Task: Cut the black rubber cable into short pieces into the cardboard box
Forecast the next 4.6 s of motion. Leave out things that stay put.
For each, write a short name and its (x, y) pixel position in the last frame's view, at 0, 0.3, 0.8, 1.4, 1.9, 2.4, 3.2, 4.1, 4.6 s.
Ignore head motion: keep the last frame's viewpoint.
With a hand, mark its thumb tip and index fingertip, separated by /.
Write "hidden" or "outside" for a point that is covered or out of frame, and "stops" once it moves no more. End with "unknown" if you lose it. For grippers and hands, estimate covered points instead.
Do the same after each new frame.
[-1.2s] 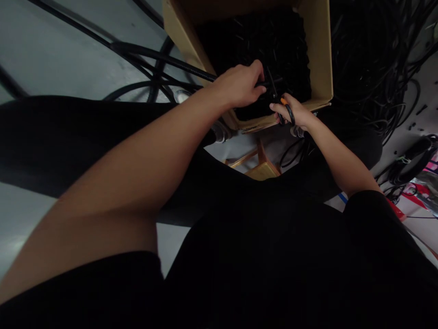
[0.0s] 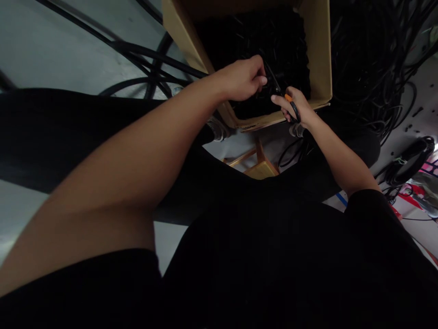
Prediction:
black and orange scissors: (283, 96) (283, 98) (277, 103) (279, 101) (281, 98) (280, 101) (280, 100) (281, 102) (282, 95)
left hand: (265, 86)/(269, 82) (262, 85)/(265, 82) (263, 87)/(264, 76) (265, 83)/(265, 83) (260, 86)/(261, 79) (256, 88)/(259, 83) (263, 92)/(266, 86) (264, 92)/(266, 87) (267, 90)/(270, 82)
right hand: (261, 86)/(281, 96) (263, 99)/(278, 97) (260, 109)/(275, 102) (258, 100)/(271, 99) (258, 96)/(275, 97) (259, 101)/(276, 102) (256, 100)/(275, 101) (260, 106)/(276, 103) (258, 92)/(277, 94)

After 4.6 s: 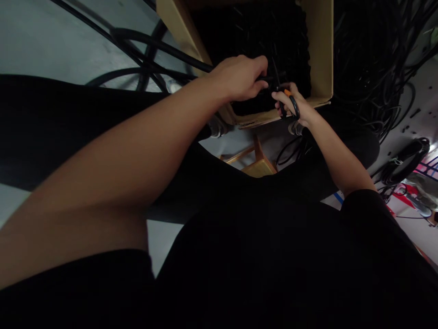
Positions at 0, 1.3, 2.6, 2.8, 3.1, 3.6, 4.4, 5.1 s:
black and orange scissors: (283, 92) (285, 97) (281, 92) (285, 89) (286, 92) (286, 90) (279, 101) (280, 93)
left hand: (267, 87)/(270, 79) (265, 82)/(264, 71) (271, 83)/(265, 68) (268, 80)/(266, 72) (264, 82)/(267, 80) (264, 81)/(268, 77) (265, 86)/(263, 77) (274, 75)/(267, 72)
right hand: (257, 88)/(277, 91) (269, 100)/(273, 94) (259, 89)/(271, 96) (258, 85)/(275, 92) (266, 89)/(278, 96) (259, 81)/(277, 94) (261, 101)/(264, 97) (257, 82)/(270, 94)

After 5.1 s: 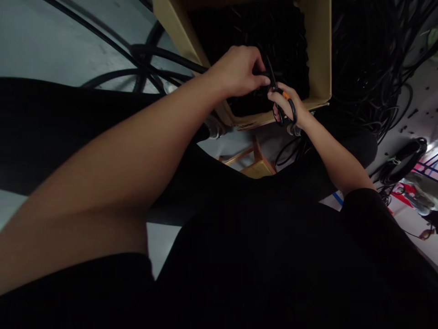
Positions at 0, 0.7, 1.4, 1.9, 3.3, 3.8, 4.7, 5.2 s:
black and orange scissors: (279, 94) (281, 96) (287, 86) (295, 81) (286, 96) (288, 93) (284, 98) (286, 95)
long black rubber cable: (190, 65) (189, 66) (189, 70) (194, 75) (194, 58) (192, 54) (189, 49) (187, 57)
left hand: (272, 76)/(265, 73) (274, 77)/(268, 73) (279, 91)/(267, 74) (277, 98)/(274, 86) (270, 83)/(268, 75) (267, 77)/(267, 71) (252, 74)/(258, 69) (263, 76)/(265, 67)
right hand: (256, 83)/(268, 95) (257, 87)/(266, 98) (262, 78)/(273, 84) (269, 77)/(278, 77) (266, 98)/(272, 93) (263, 80)/(278, 93) (266, 98)/(275, 103) (264, 92)/(269, 90)

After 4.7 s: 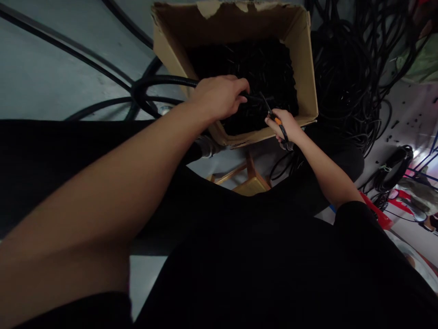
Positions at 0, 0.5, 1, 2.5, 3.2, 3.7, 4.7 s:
long black rubber cable: (183, 81) (181, 88) (174, 95) (177, 89) (175, 99) (176, 95) (182, 98)
left hand: (242, 99)/(249, 94) (253, 100)/(255, 93) (267, 96)/(254, 91) (251, 94)/(249, 88) (247, 91)/(249, 90) (244, 88)/(247, 84) (252, 100)/(254, 97)
right hand: (257, 119)/(266, 122) (255, 114)/(260, 111) (249, 117)/(255, 108) (250, 114)/(256, 113) (251, 112)/(257, 110) (249, 114)/(257, 115) unknown

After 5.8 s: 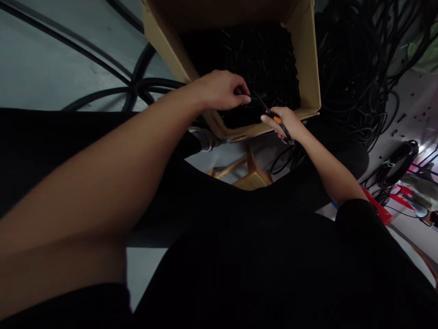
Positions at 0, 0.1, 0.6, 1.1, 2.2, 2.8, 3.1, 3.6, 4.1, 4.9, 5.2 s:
black and orange scissors: (272, 116) (273, 116) (272, 117) (280, 104) (287, 109) (282, 112) (283, 112) (277, 119) stops
long black rubber cable: (172, 84) (173, 83) (241, 84) (245, 84) (260, 81) (263, 94) (260, 92) (256, 97) stops
left hand: (246, 99)/(247, 95) (244, 98)/(245, 93) (254, 97)/(256, 87) (256, 100)/(255, 86) (259, 88)/(261, 84) (263, 101)/(264, 96) (262, 100)/(264, 94) (254, 103)/(256, 95) (262, 105)/(263, 94) (266, 107)/(264, 99) (259, 103)/(260, 101)
right hand: (247, 116)/(266, 122) (249, 116)/(267, 122) (256, 119)/(266, 117) (253, 100)/(264, 97) (268, 104)/(273, 100) (263, 112)/(269, 109) (261, 104)/(275, 112) (255, 117)/(272, 121) (254, 117)/(264, 115) (253, 108)/(269, 114) (251, 115)/(267, 119)

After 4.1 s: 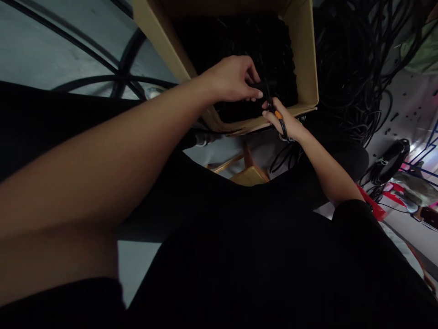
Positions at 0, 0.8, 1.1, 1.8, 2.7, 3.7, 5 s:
left hand: (260, 97)/(261, 86) (265, 98)/(262, 91) (257, 95)/(258, 94) (257, 95)/(260, 82) (259, 90)/(262, 89) (254, 89)/(257, 83) (255, 95)/(262, 89)
right hand: (252, 110)/(262, 109) (251, 99)/(267, 108) (249, 107)/(265, 112) (256, 107)/(261, 109) (256, 97)/(265, 104) (265, 108)/(266, 109) (261, 108)/(269, 112)

